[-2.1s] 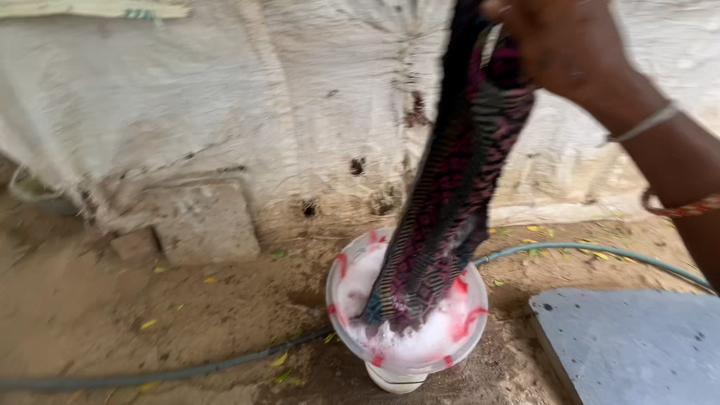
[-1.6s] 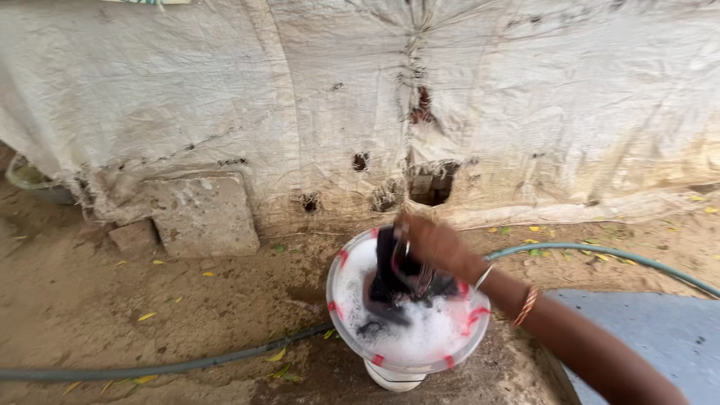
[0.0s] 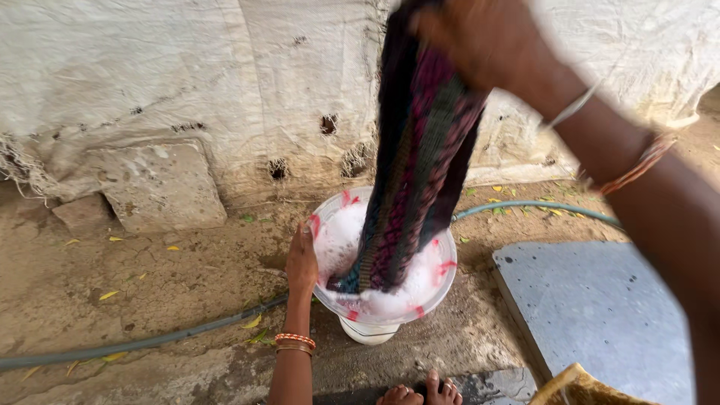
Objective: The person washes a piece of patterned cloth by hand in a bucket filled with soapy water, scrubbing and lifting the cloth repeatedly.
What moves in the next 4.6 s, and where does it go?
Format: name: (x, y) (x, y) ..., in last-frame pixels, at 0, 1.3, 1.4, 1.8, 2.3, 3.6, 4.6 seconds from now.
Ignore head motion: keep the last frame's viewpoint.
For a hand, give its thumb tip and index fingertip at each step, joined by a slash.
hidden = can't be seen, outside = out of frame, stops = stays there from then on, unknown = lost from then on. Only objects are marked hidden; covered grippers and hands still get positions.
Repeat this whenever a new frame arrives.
dark patterned cloth: hidden (378, 235) (376, 237) (385, 249) (362, 252) (425, 130) (371, 250)
left hand: (308, 231)/(300, 221) (343, 215)/(334, 210) (353, 213)/(351, 207) (379, 217)/(374, 210) (341, 233)/(334, 256) (318, 224)/(325, 219) (316, 222)/(325, 220)

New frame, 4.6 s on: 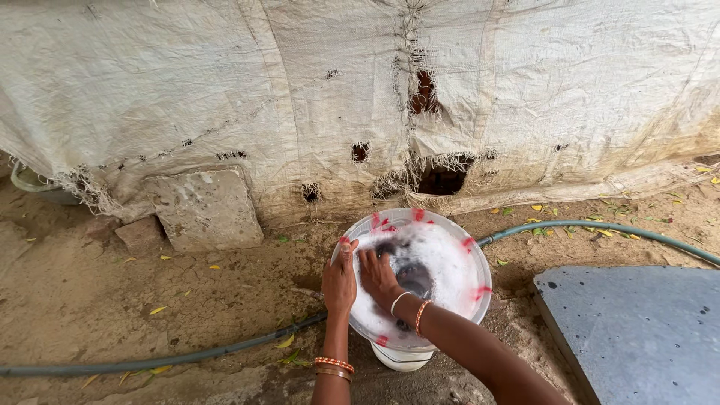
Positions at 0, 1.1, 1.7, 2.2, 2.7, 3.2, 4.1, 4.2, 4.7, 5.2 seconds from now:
dark patterned cloth: (403, 272) hidden (386, 272) (387, 258) (412, 219) (410, 242) (407, 275) (413, 274) (419, 267) (390, 282)
left hand: (347, 247)/(356, 243) (342, 249)/(348, 239) (344, 247)/(352, 242) (347, 248)/(353, 245) (344, 246)/(355, 250) (339, 246)/(350, 241) (428, 281)/(411, 242) (432, 294)/(419, 241) (431, 221)/(442, 200) (436, 298)/(431, 272)

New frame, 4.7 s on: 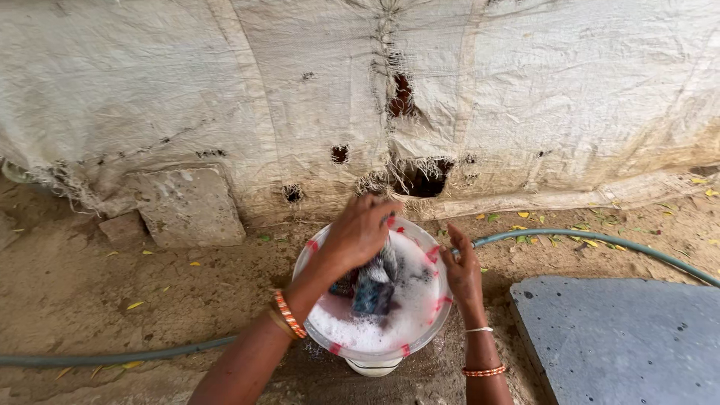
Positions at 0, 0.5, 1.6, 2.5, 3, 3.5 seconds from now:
dark patterned cloth: (369, 276) (357, 287) (345, 187) (362, 279) (354, 200) (347, 177)
left hand: (383, 229)/(397, 208) (402, 306)/(399, 278) (354, 54)/(338, 41) (404, 274)/(394, 253) (380, 80)/(354, 63) (366, 40)/(342, 24)
right hand: (442, 246)/(448, 226) (431, 268)/(440, 249) (437, 270)/(447, 253) stops

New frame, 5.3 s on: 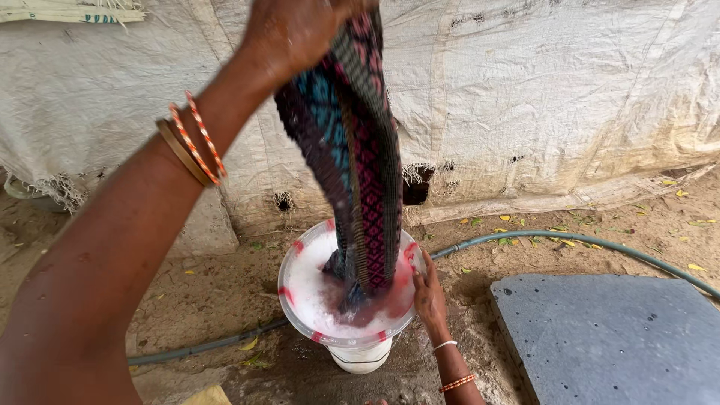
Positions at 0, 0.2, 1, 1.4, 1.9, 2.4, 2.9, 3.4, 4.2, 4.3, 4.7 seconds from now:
dark patterned cloth: (354, 158) (348, 164) (372, 277) (361, 275) (315, 195) (333, 248) (346, 280) (372, 284) (373, 280) (380, 285) (367, 275)
left hand: (363, 4)/(361, 5) (344, 16)/(326, 22) (367, 256)/(356, 250) (345, 281)/(340, 256) (304, 101)/(302, 84) (345, 190)/(339, 176) (384, 288)/(380, 266) (395, 246)/(383, 243) (392, 287)/(383, 259) (392, 298)/(393, 267) (365, 253)/(359, 250)

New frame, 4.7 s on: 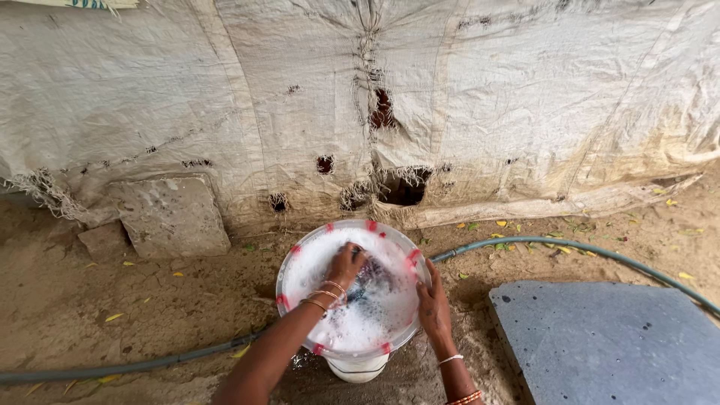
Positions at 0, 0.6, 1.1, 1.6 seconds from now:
dark patterned cloth: (364, 278) (352, 233) (353, 266) (353, 266)
left hand: (363, 256)/(356, 252) (355, 138)/(349, 141) (322, 243)/(332, 243) (262, 319)/(276, 302)

